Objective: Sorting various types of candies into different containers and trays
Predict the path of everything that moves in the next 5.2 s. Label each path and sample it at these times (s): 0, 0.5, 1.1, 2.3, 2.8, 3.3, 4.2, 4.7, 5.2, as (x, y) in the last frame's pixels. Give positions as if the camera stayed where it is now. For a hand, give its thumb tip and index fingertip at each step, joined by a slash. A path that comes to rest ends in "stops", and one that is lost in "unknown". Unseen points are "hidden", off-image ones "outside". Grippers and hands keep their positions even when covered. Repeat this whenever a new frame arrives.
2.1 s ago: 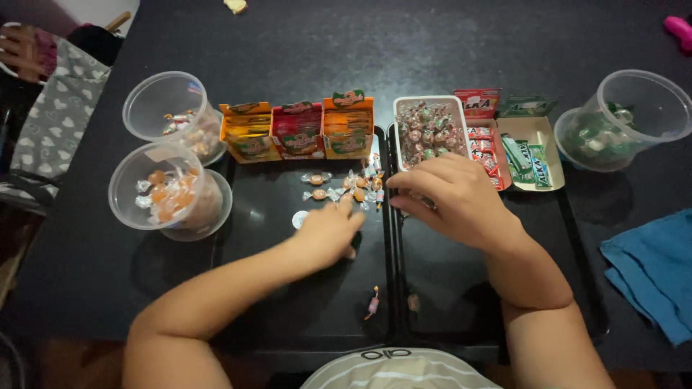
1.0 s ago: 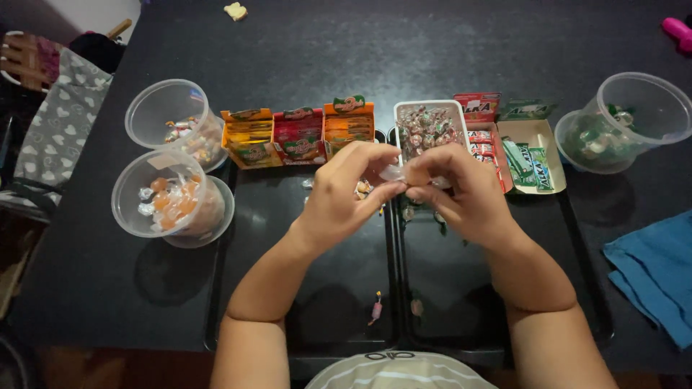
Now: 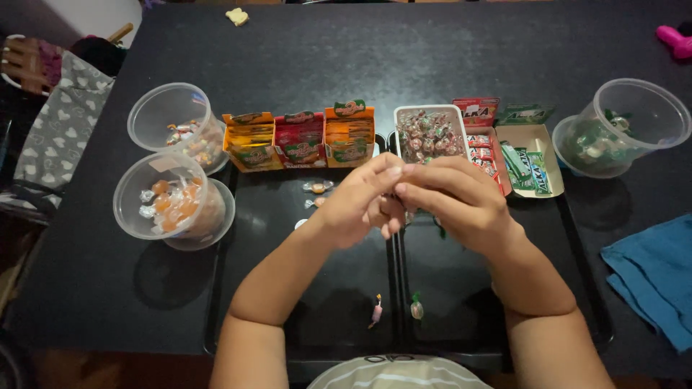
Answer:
orange candy in clear wrapper: (398, 186) (420, 197) hidden hidden hidden hidden hidden hidden hidden
orange candy in clear wrapper: hidden hidden (330, 216) (416, 192) (404, 189) (396, 189) (403, 196) (406, 200) (244, 187)
left hand: (398, 169)/(404, 178) (408, 210)/(423, 201) (182, 199)/(172, 189) (415, 193)/(423, 185) (394, 183)/(403, 186) (389, 177)/(380, 178) (408, 195)/(412, 198) (393, 195)/(395, 209) (181, 175)/(173, 164)
right hand: (415, 191)/(401, 191) (417, 200)/(416, 202) (427, 189)/(424, 185) (417, 196)/(407, 179) (410, 200)/(410, 181) (399, 205)/(403, 191) (415, 204)/(390, 171) (413, 196)/(395, 177) (429, 181)/(423, 160)

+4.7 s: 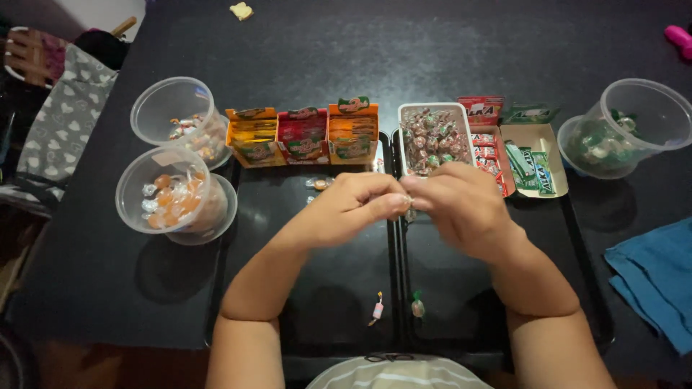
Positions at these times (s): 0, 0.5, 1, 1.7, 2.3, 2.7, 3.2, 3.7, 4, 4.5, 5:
orange candy in clear wrapper: (411, 201) (247, 186) (239, 178) (238, 174) hidden hidden hidden hidden hidden hidden hidden
orange candy in clear wrapper: (349, 201) (349, 201) (349, 201) (349, 201) (349, 201) (349, 201) (379, 195) (420, 188) (418, 187) (413, 205) (422, 217)
left hand: (399, 196)/(400, 210) (183, 173)/(175, 162) (269, 187)/(265, 186) (265, 174)/(263, 176) (175, 187)/(171, 181) (283, 201)/(292, 185) (368, 215)/(373, 209) (410, 196)/(414, 194) (402, 193)/(396, 171) (395, 196)/(398, 199) (416, 228)/(420, 234)
right hand: (419, 197)/(401, 178) (435, 183)/(430, 161) (424, 192)/(413, 172) (422, 199)/(414, 180) (421, 201)/(414, 180) (416, 192)/(411, 173) (417, 198)/(409, 176) (413, 198)/(402, 177) (413, 194)/(415, 173) (398, 210)/(398, 218) (428, 212)/(413, 209)

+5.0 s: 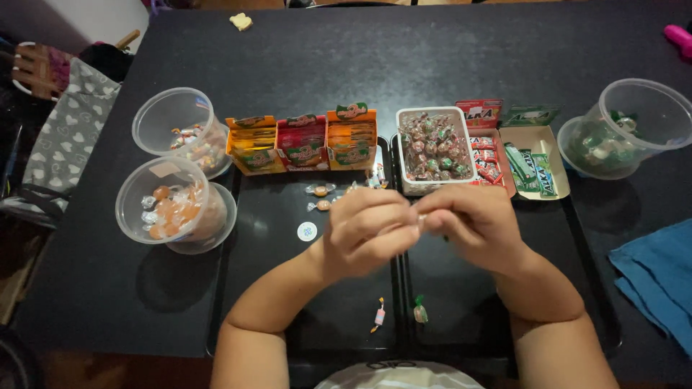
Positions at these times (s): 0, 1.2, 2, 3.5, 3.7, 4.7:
orange candy in clear wrapper: (362, 202) (362, 202) (362, 202) (411, 204) (422, 206) (420, 219)
left hand: (415, 232)/(419, 237) (406, 209)/(399, 238) (249, 203)/(234, 184) (408, 209)/(403, 196) (412, 220)/(412, 212) (418, 238)/(410, 242)
right hand: (428, 216)/(412, 212) (419, 224)/(401, 213) (434, 206)/(424, 199) (417, 217)/(412, 198) (447, 194)/(412, 171) (433, 211)/(424, 206)

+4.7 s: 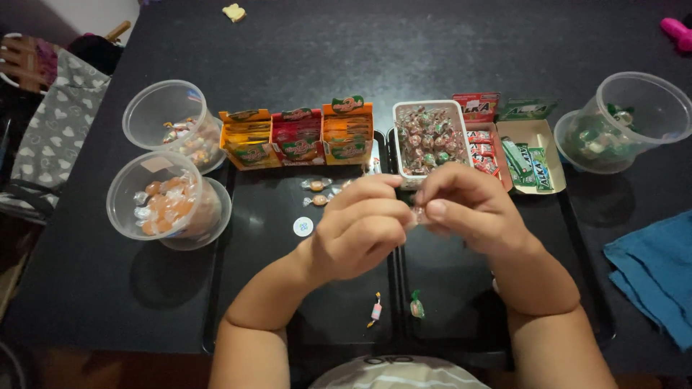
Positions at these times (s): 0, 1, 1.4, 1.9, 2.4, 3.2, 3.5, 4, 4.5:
orange candy in clear wrapper: (417, 215) (406, 192) hidden hidden hidden hidden hidden hidden hidden
orange candy in clear wrapper: (319, 200) (319, 200) (319, 200) hidden hidden (394, 185) (397, 179) (405, 190) (362, 190)
left hand: (415, 235)/(407, 239) (402, 187)/(397, 203) (206, 183)/(197, 180) (328, 228)/(328, 206) (349, 204)/(357, 195) (391, 178)/(372, 183) (392, 170)/(383, 163) (404, 181)/(409, 185) (344, 200)/(351, 191)
right hand: (430, 207)/(421, 202) (410, 217)/(392, 213) (411, 206)/(397, 198) (434, 198)/(423, 202) (428, 200)/(418, 194) (411, 192)/(401, 186) (414, 194)/(404, 193) (415, 199)/(408, 193) (408, 196)/(395, 192)

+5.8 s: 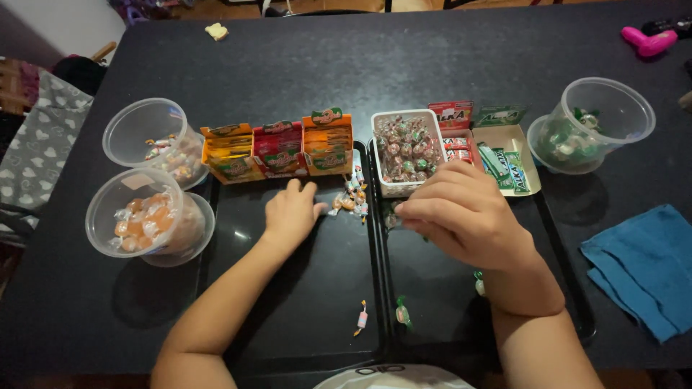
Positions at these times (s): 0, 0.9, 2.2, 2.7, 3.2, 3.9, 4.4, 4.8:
orange candy in clear wrapper: hidden (394, 195) (388, 232) (381, 215) (389, 226) hidden hidden hidden
orange candy in clear wrapper: (326, 202) (326, 202) (326, 202) (326, 202) (326, 202) (326, 202) (362, 201) (403, 200)
left hand: (322, 208)/(310, 192) (397, 206)/(402, 192) (402, 234)/(401, 259) (392, 227)/(382, 204) (385, 226)/(385, 239) (287, 218)/(277, 194) (349, 216)/(342, 199) (391, 207)/(394, 205)
right hand: (407, 220)/(400, 210) (410, 193)/(403, 181) (396, 218)/(386, 233) (390, 222)/(385, 183) (394, 225)/(388, 207) (400, 210)/(398, 198) (405, 210)/(398, 196) (388, 212)/(381, 174)

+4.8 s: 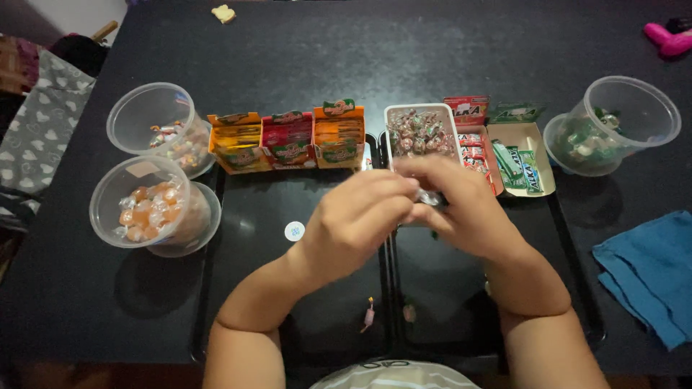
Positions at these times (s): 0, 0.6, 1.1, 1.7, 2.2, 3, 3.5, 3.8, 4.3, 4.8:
orange candy in clear wrapper: (422, 194) (399, 198) (411, 217) (400, 200) hidden hidden hidden hidden hidden hidden
orange candy in clear wrapper: (347, 207) (347, 207) (347, 207) (347, 207) (347, 207) (412, 195) (395, 209) (388, 208) (400, 207) (399, 219)
left hand: (408, 201)/(411, 199) (392, 203)/(400, 203) (403, 203)/(414, 209) (380, 221)/(388, 220) (185, 205)/(172, 186) (396, 205)/(398, 195) (395, 209)/(399, 208) (389, 211)/(377, 190) (399, 190)/(405, 199) (387, 244)/(390, 242)
right hand: (403, 206)/(396, 165) (409, 201)/(401, 190) (411, 216)/(404, 232) (413, 205)/(399, 186) (421, 215)/(412, 192) (402, 214)/(402, 172) (401, 215)/(395, 201) (405, 211)/(394, 207) (399, 213)/(394, 226) (405, 218)/(404, 221)

